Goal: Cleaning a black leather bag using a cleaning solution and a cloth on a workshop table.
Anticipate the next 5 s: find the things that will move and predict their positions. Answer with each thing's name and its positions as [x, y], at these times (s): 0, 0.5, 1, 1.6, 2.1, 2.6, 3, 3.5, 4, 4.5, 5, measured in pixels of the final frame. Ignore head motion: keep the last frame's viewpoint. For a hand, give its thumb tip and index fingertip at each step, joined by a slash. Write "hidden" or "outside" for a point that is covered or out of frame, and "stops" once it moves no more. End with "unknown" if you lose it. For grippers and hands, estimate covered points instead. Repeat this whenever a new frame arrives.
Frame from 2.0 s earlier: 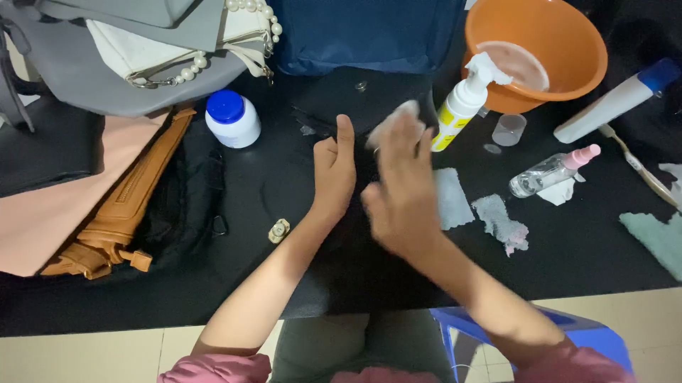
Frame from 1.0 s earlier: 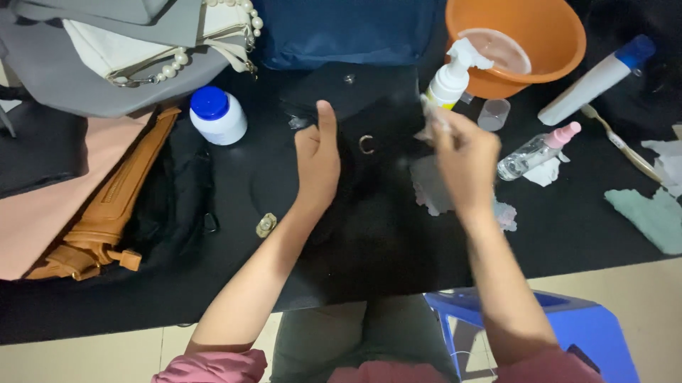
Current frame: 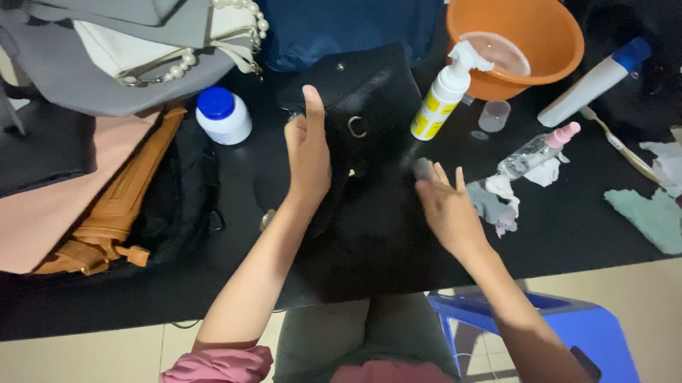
black leather bag: [350, 119] [353, 119] [348, 109] [341, 115] [356, 125] [353, 122] [351, 121] [348, 122] [360, 129] [353, 123] [332, 148]
grey and pink cloth: [423, 170] [390, 102] [400, 109] [394, 100] [410, 116] [401, 111] [381, 94] [369, 119] [420, 66] [395, 93] [352, 114]
left hand: [315, 93]/[314, 125] [341, 112]/[339, 160] [368, 113]/[361, 168] [354, 115]/[341, 157] [335, 105]/[324, 151] [343, 101]/[330, 150] [326, 93]/[321, 146] [334, 96]/[322, 146] [341, 106]/[325, 148] [326, 97]/[336, 131] [320, 77]/[353, 104]
right hand: [415, 191]/[417, 183] [366, 145]/[366, 111] [352, 151]/[361, 110] [354, 141]/[362, 107] [367, 153]/[391, 114] [380, 131]/[388, 107] [390, 167]/[374, 108] [389, 173]/[373, 136] [409, 97]/[410, 69] [393, 146]/[395, 111] [351, 188]/[342, 148]

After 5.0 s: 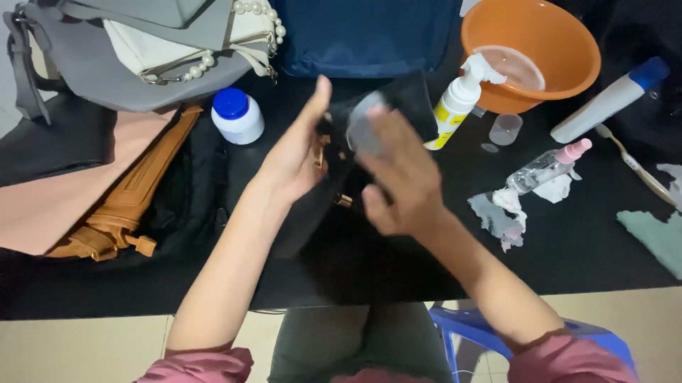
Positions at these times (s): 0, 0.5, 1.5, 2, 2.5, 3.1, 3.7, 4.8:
black leather bag: [343, 154] [415, 152] [394, 169] [387, 179] [395, 151] [385, 149] [384, 151] [391, 154]
grey and pink cloth: [364, 122] [362, 163] [430, 136] [395, 151] [456, 131] [448, 131] [416, 160] [442, 116]
left hand: [336, 85]/[367, 113] [372, 134]/[390, 145] [399, 107]/[396, 125] [389, 100]/[395, 119] [376, 97]/[399, 112] [360, 96]/[383, 111] [364, 101]/[387, 118] [368, 102]/[391, 116]
right hand: [360, 195]/[353, 156] [342, 226]/[346, 191] [445, 200]/[423, 170] [395, 214]/[390, 176] [435, 200]/[431, 166] [438, 158]/[449, 153] [417, 200]/[413, 184] [439, 185]/[420, 152]

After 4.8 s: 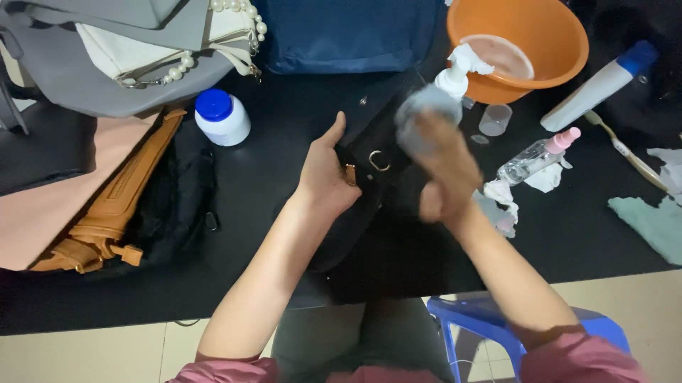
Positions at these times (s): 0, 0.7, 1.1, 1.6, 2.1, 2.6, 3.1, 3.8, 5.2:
black leather bag: [377, 153] [394, 111] [379, 154] [385, 155] [376, 169] [345, 113] [348, 109] [386, 148] [396, 145]
grey and pink cloth: [424, 115] [384, 145] [407, 98] [413, 101] [477, 133] [441, 203] stops
white tissue piece: [470, 60] [470, 60] [470, 60] [470, 60] [470, 60] [470, 60] [473, 53] [414, 99] [427, 91]
left hand: [351, 101]/[375, 114] [353, 115]/[385, 124] [350, 98]/[378, 109] [355, 98]/[381, 112] [338, 99]/[368, 126] [310, 63]/[354, 74] [320, 56]/[346, 69] [366, 104]/[387, 103] [385, 97]/[391, 116]
right hand: [426, 184]/[406, 150] [380, 224]/[358, 198] [408, 164]/[390, 126] [410, 186]/[391, 154] [503, 128]/[484, 138] [532, 46]/[537, 58] [477, 50]/[487, 52] [413, 108]/[411, 95] [446, 73]/[424, 87]

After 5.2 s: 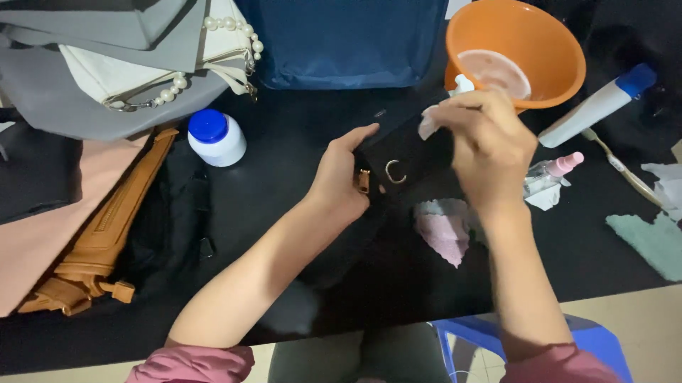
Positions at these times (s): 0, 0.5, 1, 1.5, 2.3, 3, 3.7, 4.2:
white tissue piece: [429, 122] [409, 127] [387, 154] [452, 132] [458, 101] [407, 174] [398, 184] [396, 185]
right hand: [447, 99]/[424, 113] [438, 107]/[425, 122] [478, 92]/[463, 102] [452, 133]/[452, 140] [451, 96]/[455, 98] [405, 182]/[400, 192] [416, 190]/[392, 194] [410, 192]/[391, 193]

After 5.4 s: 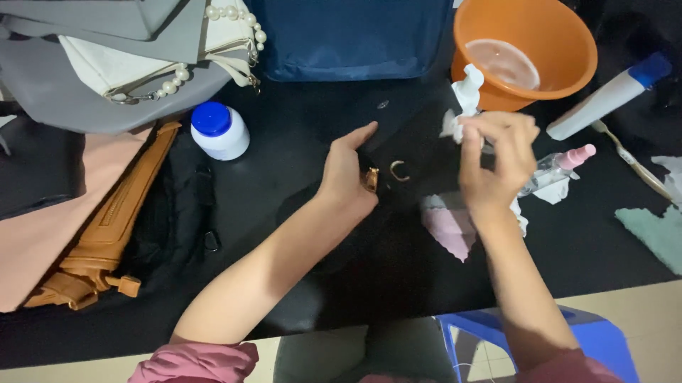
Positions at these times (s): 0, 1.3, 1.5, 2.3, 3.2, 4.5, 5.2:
black leather bag: [401, 165] [396, 168] [396, 167] [400, 166] [395, 185] [410, 149] [396, 146]
white tissue piece: [453, 127] [417, 141] [415, 139] [447, 109] [397, 159] [393, 171] [519, 141]
left hand: [382, 119]/[389, 128] [378, 122]/[387, 130] [379, 121]/[388, 130] [379, 120]/[389, 128] [384, 125]/[392, 137] [382, 134]/[396, 147] [357, 117]/[377, 114]
right hand: [469, 121]/[462, 124] [418, 147]/[424, 156] [414, 143]/[419, 151] [444, 108]/[440, 121] [428, 146]/[424, 159] [394, 172]/[391, 168] [540, 144]/[527, 122]

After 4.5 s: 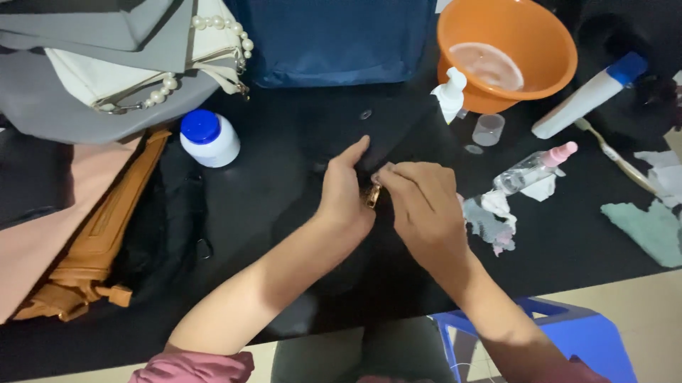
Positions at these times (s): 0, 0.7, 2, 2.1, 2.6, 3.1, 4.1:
black leather bag: [399, 151] [385, 149] stops
white tissue piece: [382, 173] [504, 142] [487, 72] [487, 69] [495, 50] [502, 46] [494, 46]
left hand: [371, 137]/[385, 150] [345, 121]/[365, 118] [342, 121]/[362, 117] stops
right hand: [382, 174]/[379, 171] [524, 144]/[511, 122] [481, 83]/[493, 74] [488, 81]/[498, 66] [499, 27]/[508, 34] [513, 38]/[506, 21] [502, 26]/[484, 24]

